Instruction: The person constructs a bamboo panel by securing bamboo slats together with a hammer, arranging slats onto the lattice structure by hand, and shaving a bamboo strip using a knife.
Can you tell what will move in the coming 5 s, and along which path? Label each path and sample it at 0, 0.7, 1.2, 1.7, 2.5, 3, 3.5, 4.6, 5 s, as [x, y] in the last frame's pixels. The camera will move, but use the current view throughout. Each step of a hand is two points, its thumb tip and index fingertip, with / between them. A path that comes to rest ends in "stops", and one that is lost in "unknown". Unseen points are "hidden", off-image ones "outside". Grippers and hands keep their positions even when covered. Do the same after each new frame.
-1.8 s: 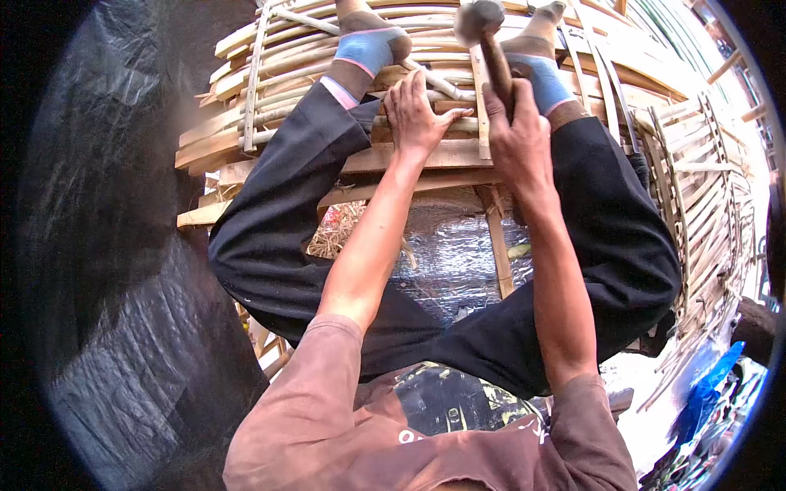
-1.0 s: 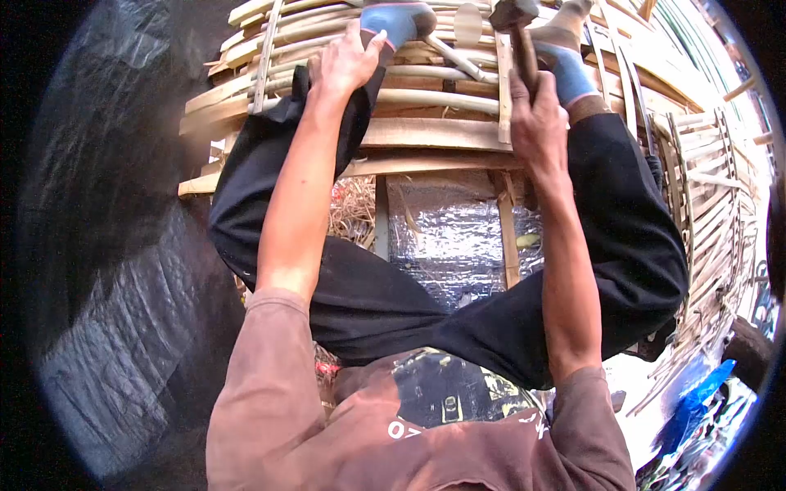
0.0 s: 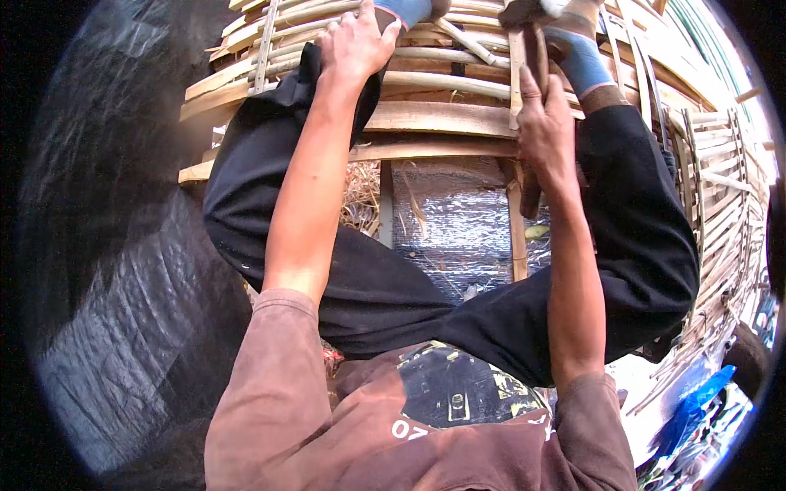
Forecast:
metal hammer with wooden handle: [537, 76] [557, 63] [553, 76] [524, 78] [524, 76] [554, 62] [554, 82] [519, 99] [520, 94]
left hand: [394, 24]/outside [393, 26]/[361, 3] [395, 25]/[361, 4] [397, 29]/[362, 8] [395, 31]/outside [396, 35]/[367, 3] [441, 43]/[446, 23] [463, 63]/[460, 37] [461, 59]/[458, 35]
right hand: [520, 72]/[526, 91] [540, 61]/[544, 81] [531, 73]/[544, 82] [515, 73]/[529, 85] [512, 70]/[527, 78] [535, 58]/[542, 74] [522, 80]/[525, 92] [509, 88]/[515, 96] [513, 84]/[518, 100]

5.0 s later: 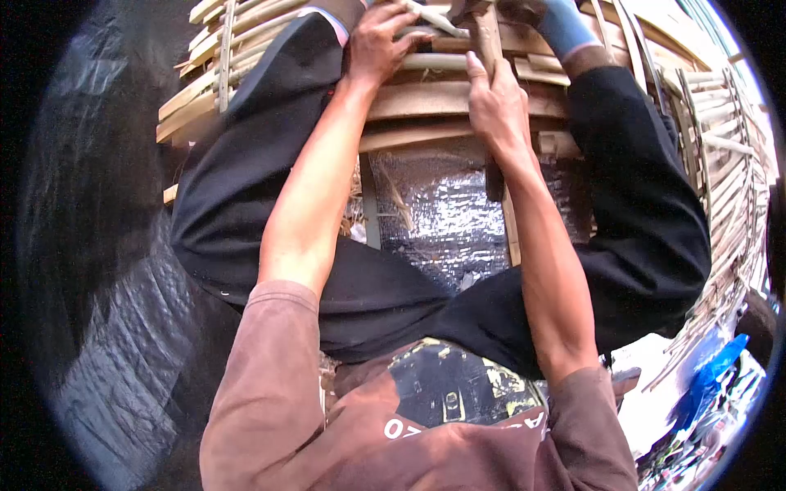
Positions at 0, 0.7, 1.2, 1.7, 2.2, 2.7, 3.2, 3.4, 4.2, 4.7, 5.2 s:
metal hammer with wooden handle: [489, 61] [513, 21] [496, 33] [518, 22] [486, 58] [560, 95] [566, 102] [541, 108] [533, 110] [527, 107] [542, 111]
bamboo lattice panel with diagonal brace: [364, 20] [364, 20] [364, 20] [364, 20] [364, 20] [364, 20] outside outside hidden hidden [88, 60]
left hand: [422, 34]/[414, 9] [406, 41]/[400, 22] [422, 61]/[390, 20] [420, 66]/[385, 24] [426, 79]/[380, 29] [404, 66]/[384, 40] [396, 69]/[384, 51] [397, 67]/[387, 52] outside unknown
right hand: [477, 52]/[488, 69] [497, 22]/[511, 29] [478, 30]/[494, 39] [483, 36]/[497, 47] [484, 53]/[499, 61] [556, 90]/[549, 107] [563, 93]/[549, 111] [540, 96]/[529, 116] [528, 104]/[518, 122] [521, 104]/[517, 124] [538, 100]/[529, 118]

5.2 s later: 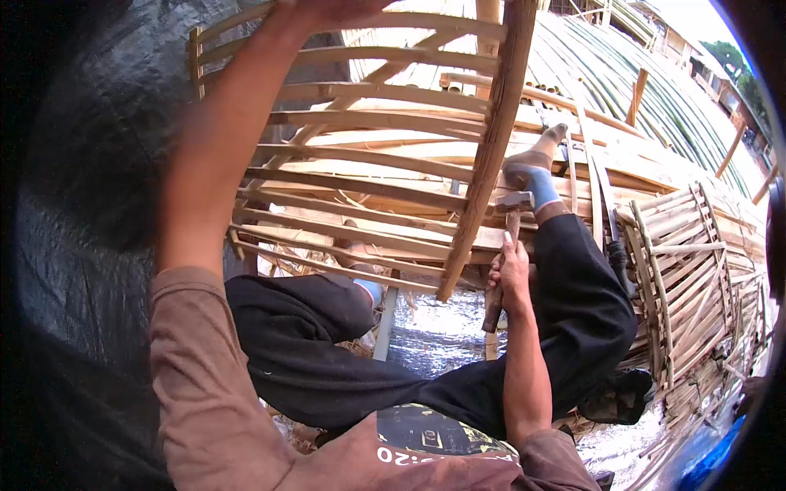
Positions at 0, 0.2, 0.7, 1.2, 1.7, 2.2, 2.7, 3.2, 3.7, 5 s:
metal hammer with wooden handle: [511, 242] [524, 238] [525, 232] [510, 220] [529, 239] [517, 224] [476, 176] [467, 174] [466, 168] [471, 158]
bamboo lattice panel with diagonal brace: [354, 141] [381, 149] [429, 176] [424, 177] [440, 167] [426, 171] [407, 178] [398, 180] [392, 181] [386, 192]
left hand: outside [447, 60]/[435, 44] [474, 122]/[469, 109] [467, 160]/[462, 138] [465, 190]/[467, 164] [456, 185]/[452, 152] [446, 162]/[442, 142] [439, 161]/[442, 145] [438, 159]/[442, 143] [435, 157]/[432, 142]
right hand: [508, 235]/[503, 247] [520, 232]/[514, 245] [522, 227]/[515, 241] [511, 213]/[505, 228] [530, 229]/[522, 242] [513, 216]/[509, 228] [477, 162]/[474, 170] [468, 159]/[470, 165] [464, 156]/[469, 163] [463, 160]/[480, 163]

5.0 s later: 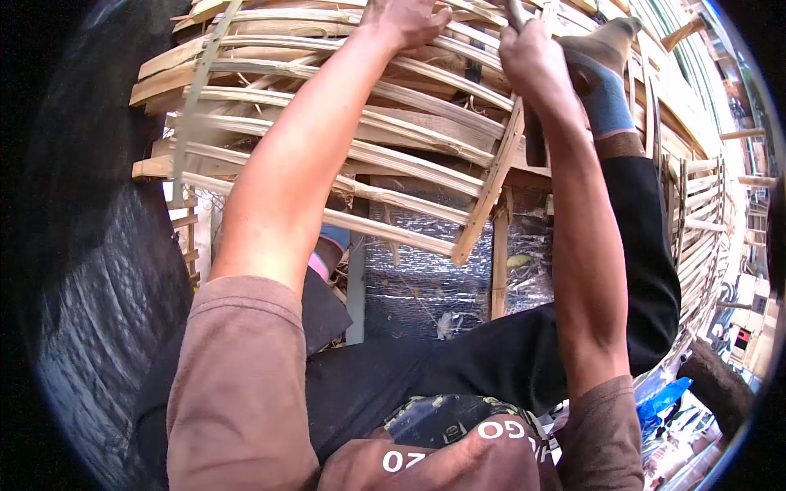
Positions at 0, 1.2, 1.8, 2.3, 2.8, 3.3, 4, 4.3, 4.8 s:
metal hammer with wooden handle: [519, 25] [536, 43] [558, 41] [631, 125] [644, 142] [648, 148] [647, 155] [641, 155] [627, 156]
bamboo lattice panel with diagonal brace: [362, 76] [362, 82] [369, 77] [374, 62] outside hidden [658, 54] hidden hidden
right hand: [508, 24]/[529, 35] [532, 44]/[548, 42] [553, 47]/[565, 56] [629, 115]/[625, 116] [645, 132]/[635, 136] [648, 135]/[640, 145] [667, 142]/[635, 133] [682, 138]/[626, 116] [648, 131]/[623, 143]

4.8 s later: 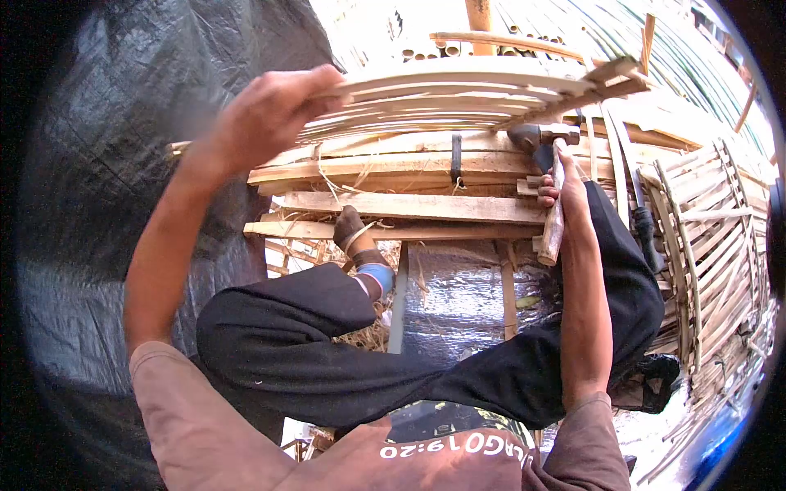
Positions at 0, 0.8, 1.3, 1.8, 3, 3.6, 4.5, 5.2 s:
metal hammer with wooden handle: [556, 176] [565, 176] [590, 178] [706, 301] [634, 233] [621, 232] [616, 234] [616, 240]
bamboo lattice panel with diagonal brace: [418, 101] [362, 37] [387, 103] [393, 95] [427, 96] [469, 115] [459, 122] [479, 124]
left hand: [336, 108]/[335, 93] [361, 43]/[355, 28] [417, 142]/[412, 123] [448, 113]/[436, 90] [484, 119]/[478, 105] [518, 138]/[517, 119] [428, 211]/[424, 180] [471, 218]/[454, 183]
right hand: [561, 148]/[552, 169] [573, 148]/[561, 169] [600, 155]/[587, 174] [717, 307]/[695, 293] [637, 237]/[623, 229] [613, 229]/[614, 229] [608, 229]/[609, 225] [609, 231]/[605, 227]

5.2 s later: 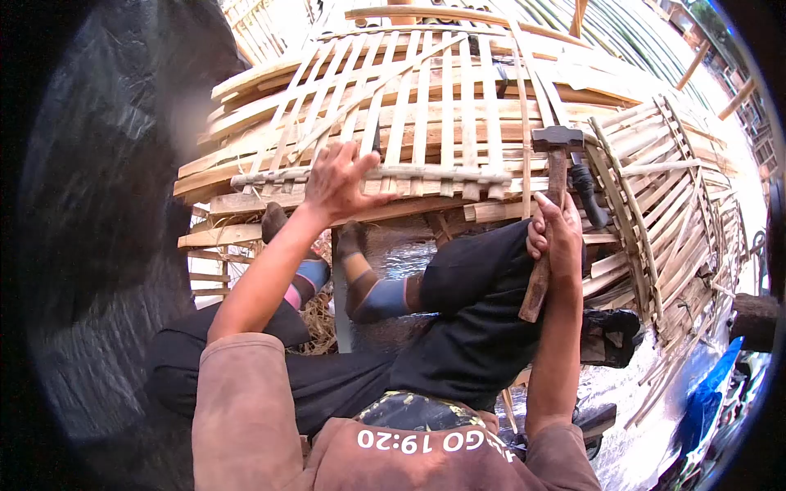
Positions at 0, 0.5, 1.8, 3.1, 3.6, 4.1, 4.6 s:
bamboo lattice panel with diagonal brace: [393, 98] [384, 88] [393, 77] hidden hidden hidden [389, 57]
left hand: [394, 197]/[372, 163] [390, 178]/[363, 144] [410, 151]/[374, 118] unknown

